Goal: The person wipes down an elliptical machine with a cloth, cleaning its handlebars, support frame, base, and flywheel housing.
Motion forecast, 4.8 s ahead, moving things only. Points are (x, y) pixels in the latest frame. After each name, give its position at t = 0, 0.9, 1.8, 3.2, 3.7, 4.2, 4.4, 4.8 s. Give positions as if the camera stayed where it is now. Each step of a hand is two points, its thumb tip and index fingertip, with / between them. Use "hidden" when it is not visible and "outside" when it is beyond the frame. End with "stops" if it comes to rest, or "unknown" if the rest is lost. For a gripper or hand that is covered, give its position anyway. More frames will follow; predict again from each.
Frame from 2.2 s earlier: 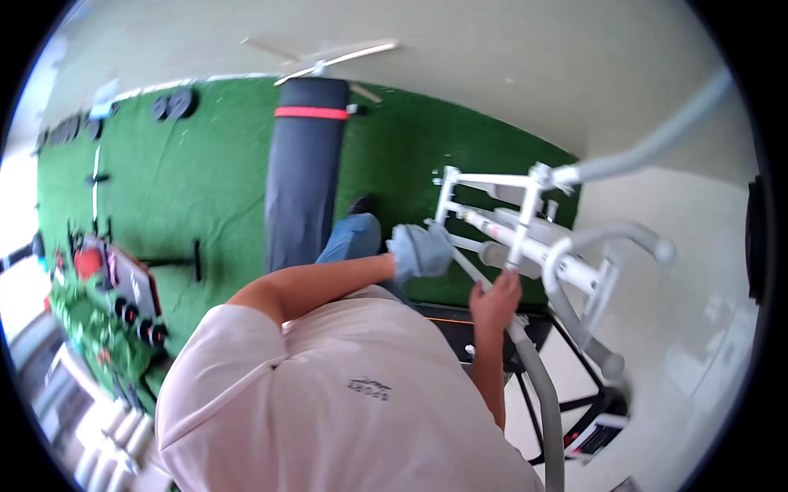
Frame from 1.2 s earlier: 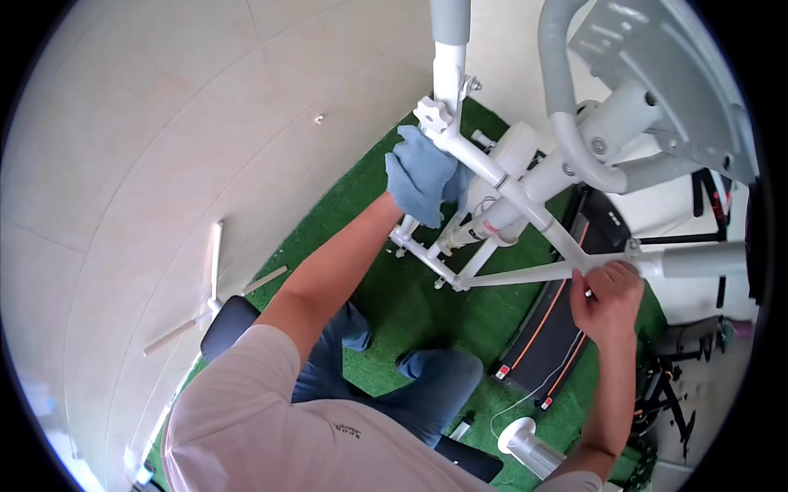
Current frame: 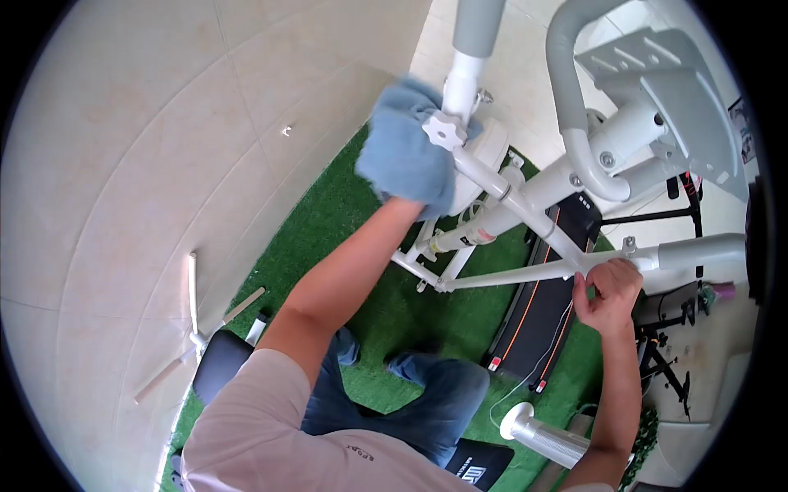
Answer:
blue cleaning cloth: (406, 150) (403, 247) (479, 239) (482, 328) (526, 201) (512, 290) (530, 329) (535, 261)
left hand: (438, 123)/(419, 97) (422, 229)/(421, 236) (505, 230)/(498, 211) (473, 322)/(502, 314) (530, 154)/(513, 151) (525, 157)/(499, 158) stops
right hand: (585, 271)/(599, 285) (586, 270)/(600, 279) (590, 270)/(604, 282) (490, 308)/(481, 289) (528, 191)/(518, 181) (504, 283)/(520, 254) (531, 320)/(541, 293) (541, 257)/(561, 244)

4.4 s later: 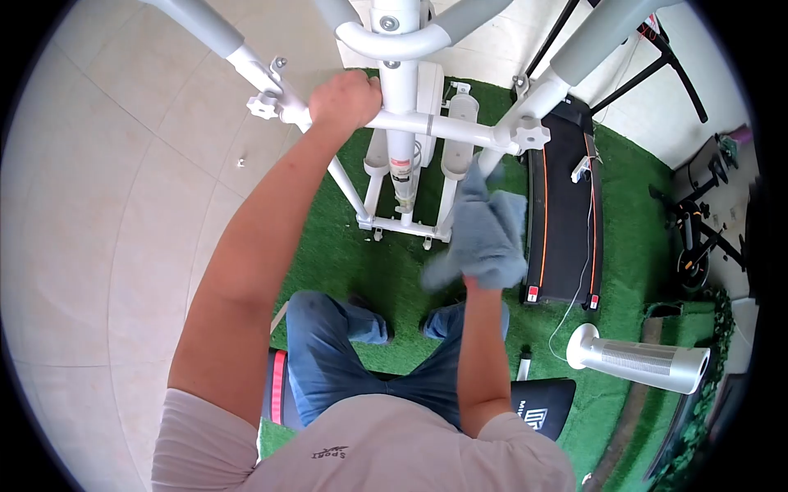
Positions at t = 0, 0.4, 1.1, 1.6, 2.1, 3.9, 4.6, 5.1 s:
blue cleaning cloth: (485, 236) (467, 164) (456, 164) (445, 215) (504, 218) (453, 205) (446, 221) (474, 185)
left hand: (370, 77)/(359, 91) (372, 77)/(361, 92) (369, 76)/(361, 93) (367, 78)/(360, 93) (368, 77)/(362, 88) (294, 78)/(292, 61) (289, 67)/(290, 60) (351, 77)/(342, 82)
right hand: (477, 225)/(484, 193) (469, 157)/(490, 135) (470, 148)/(483, 134) (448, 212)/(453, 198) (535, 215)/(521, 192) (459, 205)/(457, 200) (449, 217)/(448, 210) (484, 183)/(487, 175)

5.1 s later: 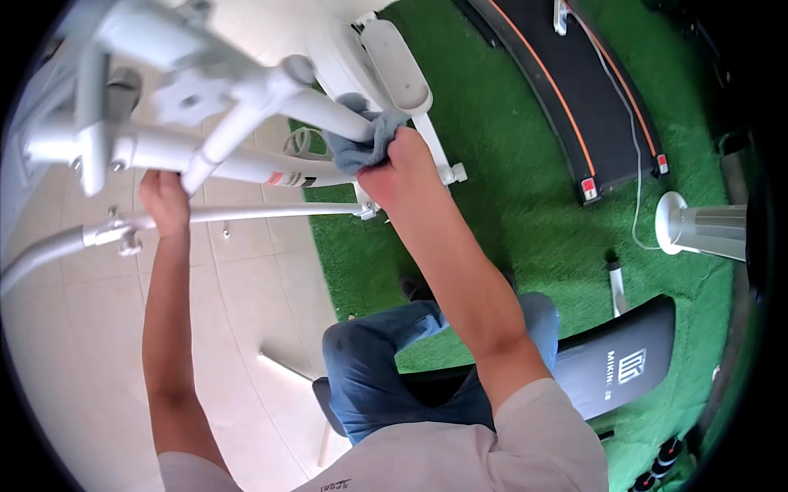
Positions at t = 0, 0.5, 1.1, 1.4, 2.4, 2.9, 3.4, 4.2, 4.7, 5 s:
blue cleaning cloth: (363, 139) (313, 253) (309, 229) (329, 192) (359, 200) (365, 212) (374, 212) (374, 216) (372, 222) (368, 221)
left hand: (165, 157)/(174, 158) (305, 255)/(313, 245) (310, 226)/(308, 226) (335, 187)/(333, 181) (356, 195)/(362, 203) (351, 202)/(358, 195) (369, 218)/(372, 210) (368, 216)/(368, 217) stops
right hand: (377, 125)/(372, 114) (310, 288)/(302, 233) (340, 132)/(345, 104) (335, 119)/(352, 125) (338, 119)/(351, 129) (341, 116)/(354, 126) (344, 113)/(355, 125) (342, 115)/(356, 124) (338, 119)/(351, 129) (338, 119)/(350, 129)

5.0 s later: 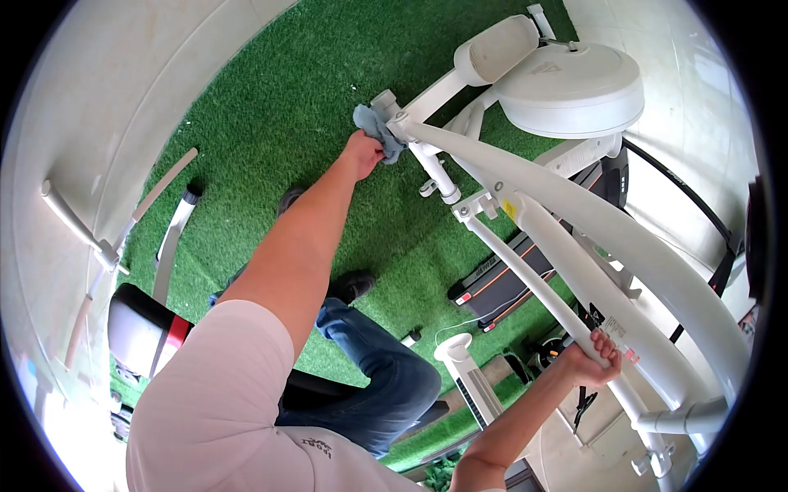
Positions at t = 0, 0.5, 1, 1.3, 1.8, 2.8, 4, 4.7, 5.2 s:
blue cleaning cloth: (378, 132) (385, 140) (387, 140) (390, 143) (379, 159) (358, 149) (367, 121) (361, 104) (357, 96)
left hand: (382, 140)/(383, 126) (389, 138)/(382, 134) (386, 136)/(382, 133) (389, 126)/(385, 129) (388, 152)/(382, 150) (363, 145)/(352, 145) (354, 96)/(355, 100) (373, 111)/(368, 110) (376, 116)/(362, 111)
right hand: (618, 351)/(607, 357) (619, 351)/(607, 356) (618, 352)/(609, 356) (618, 351)/(610, 354) (447, 213)/(452, 204) (388, 142)/(384, 143) (397, 135)/(392, 131) (382, 143)/(373, 135) (367, 134)/(359, 125)

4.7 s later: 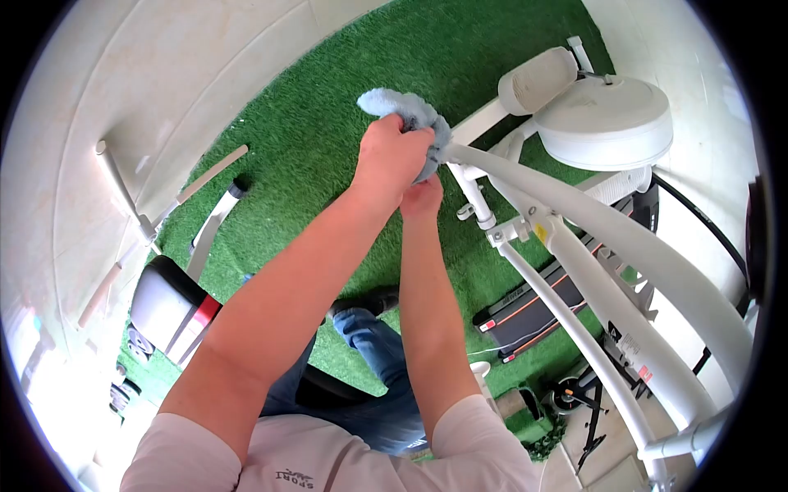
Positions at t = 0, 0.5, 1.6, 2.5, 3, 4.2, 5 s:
blue cleaning cloth: (415, 121) (412, 113) (441, 168) (494, 175) hidden (447, 168) (434, 137)
left hand: (425, 127)/(420, 127) (427, 133)/(414, 127) (469, 252)/(472, 236) (469, 308)/(474, 297) (423, 279)/(426, 256) (434, 289)/(434, 262) (433, 291)/(432, 266)
right hand: (427, 162)/(420, 153) (415, 151)/(407, 143) (447, 187)/(452, 178) (489, 205)/(493, 193) (482, 159)/(484, 140) (449, 175)/(456, 161) (418, 153)/(428, 130)

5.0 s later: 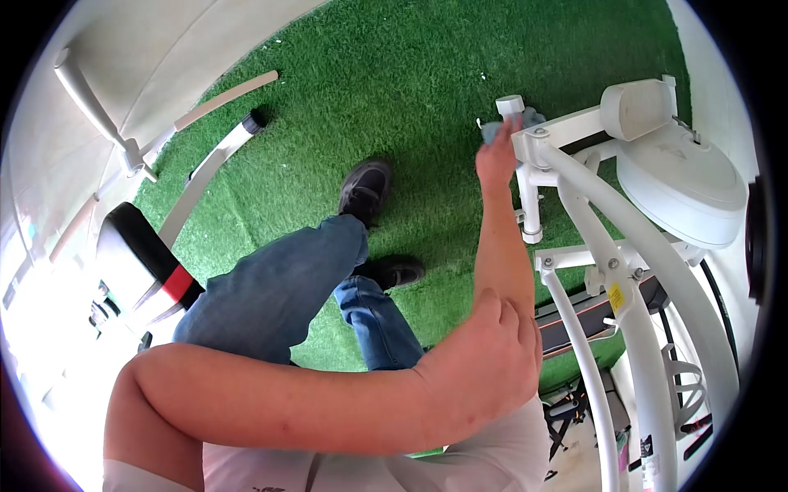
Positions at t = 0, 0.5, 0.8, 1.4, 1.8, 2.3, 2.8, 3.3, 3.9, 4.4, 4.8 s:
blue cleaning cloth: (515, 124) (506, 152) (526, 104) (519, 215) (536, 188) (535, 225) (533, 237) (514, 217) (539, 187) (525, 193) hidden
left hand: (496, 356)/(505, 321) (490, 352)/(505, 312) (500, 354)/(516, 314) (487, 357)/(505, 323) (488, 362)/(503, 331) (483, 361)/(497, 327) (480, 359)/(495, 329) (476, 371)/(494, 342) (478, 371)/(493, 339) (474, 380)/(491, 350) (477, 369)/(495, 338)
right hand: (489, 136)/(510, 113) (496, 169)/(508, 146) (497, 114)/(518, 92) (505, 223)/(520, 210) (518, 189)/(548, 184) (530, 232)/(541, 233) (534, 237)/(545, 233) (503, 222)/(520, 213) (532, 188)/(539, 183) (526, 187)/(537, 184) (548, 161)/(557, 153)

